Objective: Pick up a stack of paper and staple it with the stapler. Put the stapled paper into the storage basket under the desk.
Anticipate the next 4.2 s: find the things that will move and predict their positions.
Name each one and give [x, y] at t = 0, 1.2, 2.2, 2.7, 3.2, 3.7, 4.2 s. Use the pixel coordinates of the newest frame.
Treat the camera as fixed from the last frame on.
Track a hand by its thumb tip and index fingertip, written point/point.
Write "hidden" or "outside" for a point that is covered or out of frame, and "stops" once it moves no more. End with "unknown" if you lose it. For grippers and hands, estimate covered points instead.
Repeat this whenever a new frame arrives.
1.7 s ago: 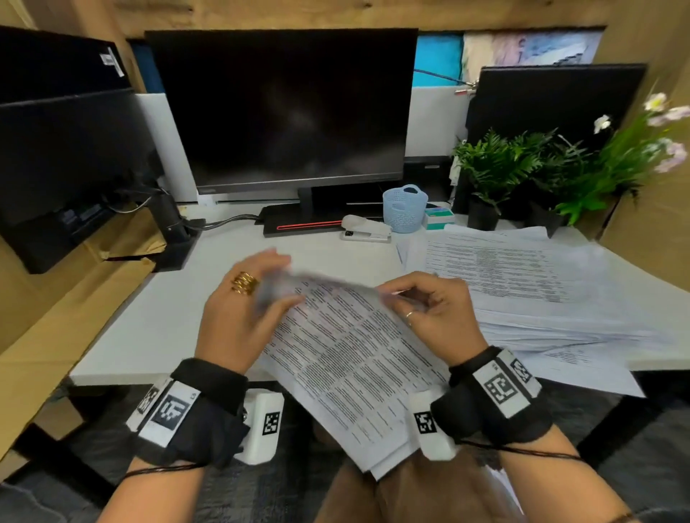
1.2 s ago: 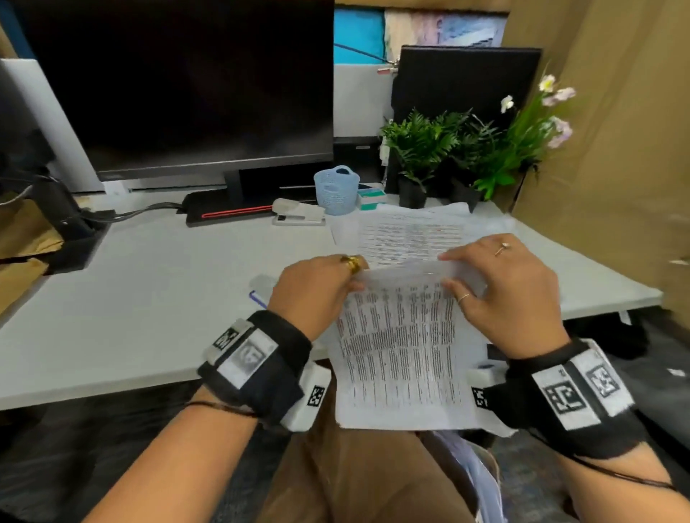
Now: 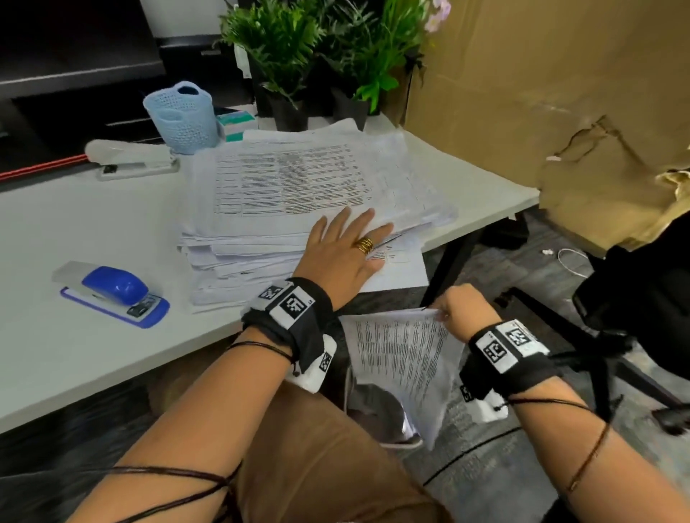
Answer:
blue and white stapler: [112, 293] [112, 293] [112, 293] [112, 293] [112, 293] [92, 296] outside
printed paper set: [404, 364] [375, 404] [375, 404] hidden hidden hidden hidden
printed paper set: [291, 183] [291, 183] [281, 184] [62, 147] outside outside outside
left hand: [381, 256]/[389, 219] [372, 236]/[356, 205] [301, 258]/[305, 228] [141, 115]/outside outside outside outside
right hand: [447, 313]/[438, 318] [375, 317]/[390, 332] [367, 189]/[370, 180] [181, 54]/[171, 34] outside/[77, 161] [86, 284]/[119, 265] outside

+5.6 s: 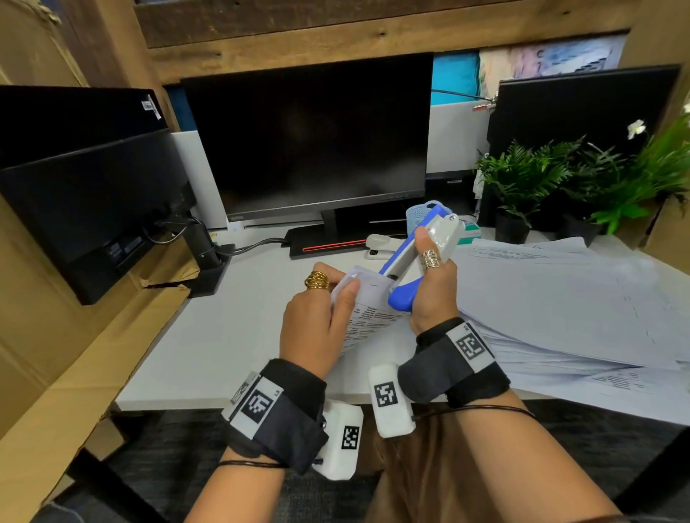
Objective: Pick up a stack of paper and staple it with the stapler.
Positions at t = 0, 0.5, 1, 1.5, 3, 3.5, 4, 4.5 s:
blue and white stapler: [420, 257] [395, 260] [417, 317] [396, 332] stops
printed paper set: [367, 311] [345, 314] [294, 292] [284, 292] [649, 211] [630, 396] outside outside
left hand: [359, 278]/[349, 288] [359, 301]/[333, 316] [280, 270]/[258, 303] [275, 279]/[246, 313] [517, 228]/[500, 205] [552, 383]/[555, 345] [580, 419]/[595, 400] [599, 379]/[586, 336]
right hand: [414, 229]/[415, 231] [385, 236]/[389, 247] [405, 299]/[424, 296] [359, 290]/[377, 261] outside [688, 356]/outside outside outside

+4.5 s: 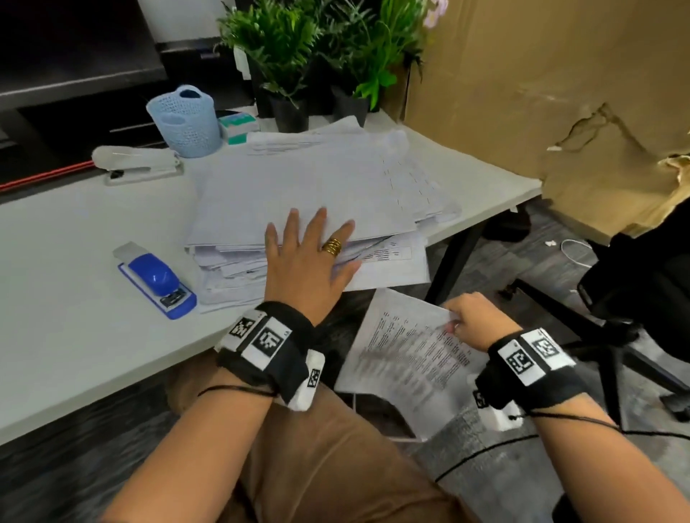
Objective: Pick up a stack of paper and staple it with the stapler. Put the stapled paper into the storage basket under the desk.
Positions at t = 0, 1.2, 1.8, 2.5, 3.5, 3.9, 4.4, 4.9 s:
blue and white stapler: [155, 280] [155, 280] [155, 280] [155, 280] [155, 280] [155, 280] [155, 280] [138, 265]
printed paper set: [410, 361] [409, 369] [401, 387] [388, 383] [375, 412] hidden hidden hidden
plain white paper set: [302, 192] [302, 192] [302, 192] [302, 192] [301, 207] [276, 115] outside outside
left hand: [360, 260]/[350, 219] [355, 261]/[345, 220] [355, 260]/[344, 221] [354, 261]/[344, 223] [312, 267]/[336, 228] [309, 193]/[275, 76] unknown
right hand: [450, 324]/[440, 324] [448, 355]/[440, 349] [404, 370]/[403, 367] [392, 374]/[390, 366] [394, 226]/[397, 259] [359, 151]/[336, 127] [107, 235]/[125, 202] [107, 260]/[132, 248]

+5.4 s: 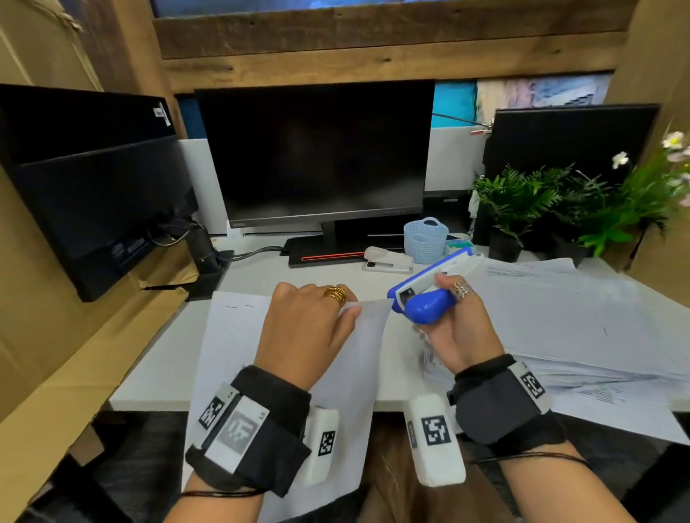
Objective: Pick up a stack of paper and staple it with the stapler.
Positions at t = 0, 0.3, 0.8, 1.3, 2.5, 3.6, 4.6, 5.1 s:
blue and white stapler: [431, 287] [426, 295] [424, 305] [421, 300] [407, 303] hidden [377, 338] [377, 338]
plain white paper set: [296, 394] [306, 397] [338, 406] [358, 410] [359, 410] [351, 395] [507, 374] [624, 490]
left hand: [366, 298]/[358, 291] [372, 304]/[367, 309] [396, 325]/[379, 338] [393, 324]/[375, 316] [392, 348]/[374, 328] [331, 327]/[328, 315] [450, 333]/[451, 317] [633, 438]/[641, 429]
right hand: [433, 276]/[434, 259] [423, 285]/[423, 277] [419, 275]/[422, 273] [426, 273]/[424, 270] [397, 275]/[394, 279] [357, 346]/[349, 325] [546, 331]/[556, 301] [684, 485]/[674, 481]

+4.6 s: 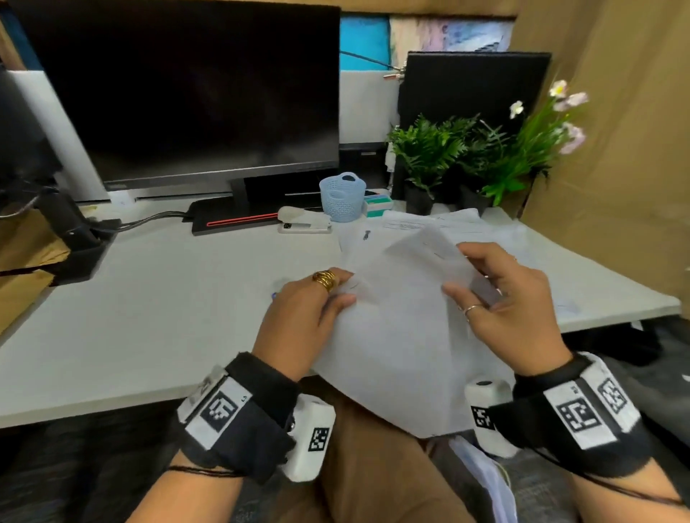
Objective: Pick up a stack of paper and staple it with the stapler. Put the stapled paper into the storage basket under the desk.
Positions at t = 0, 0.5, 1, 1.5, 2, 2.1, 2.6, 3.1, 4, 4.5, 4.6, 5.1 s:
plain white paper set: [404, 329] [507, 410] [489, 463] [469, 468] [470, 478] [477, 483] [477, 483] [477, 483] hidden hidden hidden hidden
white paper set with a dark mark: [474, 243] [474, 243] [474, 243] [474, 243] [474, 243] [474, 243] [474, 243] [445, 270] [412, 145] [256, 275] [248, 285] [232, 378]
left hand: [353, 292]/[355, 276] [516, 366]/[522, 356] [496, 355]/[493, 313] [493, 359]/[494, 313] [492, 327]/[482, 306] [475, 314]/[474, 294] [455, 317]/[448, 293] [448, 320]/[450, 302] [385, 228]/[382, 187] [256, 318]/[168, 220] [243, 334]/[158, 240] [204, 292]/[184, 268]
right hand: [442, 282]/[451, 251] [551, 397]/[545, 394] [529, 443]/[529, 447] [497, 463]/[495, 452] [474, 455]/[479, 432] [480, 430]/[485, 428] [528, 301]/[536, 314] [511, 302]/[537, 295] [532, 212]/[536, 191] [356, 266]/[347, 249] [355, 265]/[346, 250] [313, 283]/[309, 290]

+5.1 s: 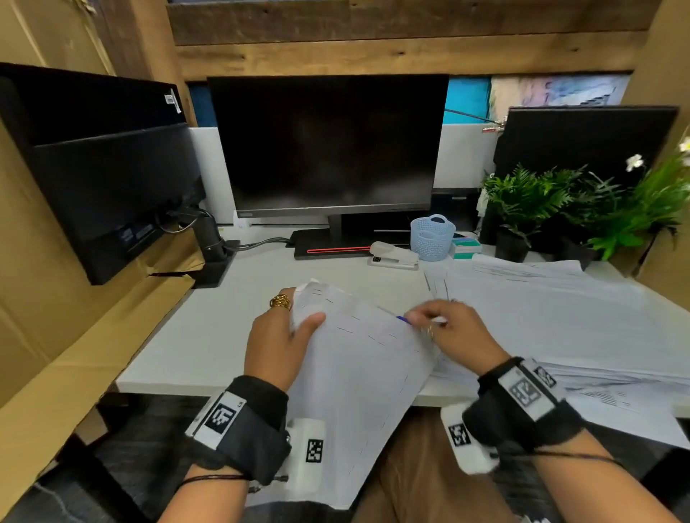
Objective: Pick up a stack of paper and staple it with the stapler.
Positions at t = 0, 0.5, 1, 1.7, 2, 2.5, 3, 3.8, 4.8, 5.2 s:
blue and white stapler: [403, 319] [383, 323] [396, 285] [401, 306] [402, 305] [399, 314] [387, 331] [373, 331] stops
white paper set with a dark mark: [345, 388] [333, 416] [344, 415] [341, 437] [338, 427] [335, 433] [323, 436] [354, 388] [428, 387] [546, 431]
left hand: [320, 310]/[305, 287] [318, 329]/[301, 344] [344, 324]/[314, 350] [369, 344]/[332, 373] [355, 335]/[321, 362] [360, 347]/[321, 369] [336, 351]/[290, 373] [343, 336]/[344, 336] [432, 344]/[438, 338] [552, 368]/[544, 343]
right hand: [410, 315]/[405, 322] [385, 324]/[398, 313] [374, 281]/[383, 271] [382, 282]/[391, 279] [396, 274]/[400, 275] [383, 277]/[388, 287] [375, 313]/[394, 322] [389, 338]/[374, 330] [463, 368]/[442, 342] [609, 469]/[611, 462]

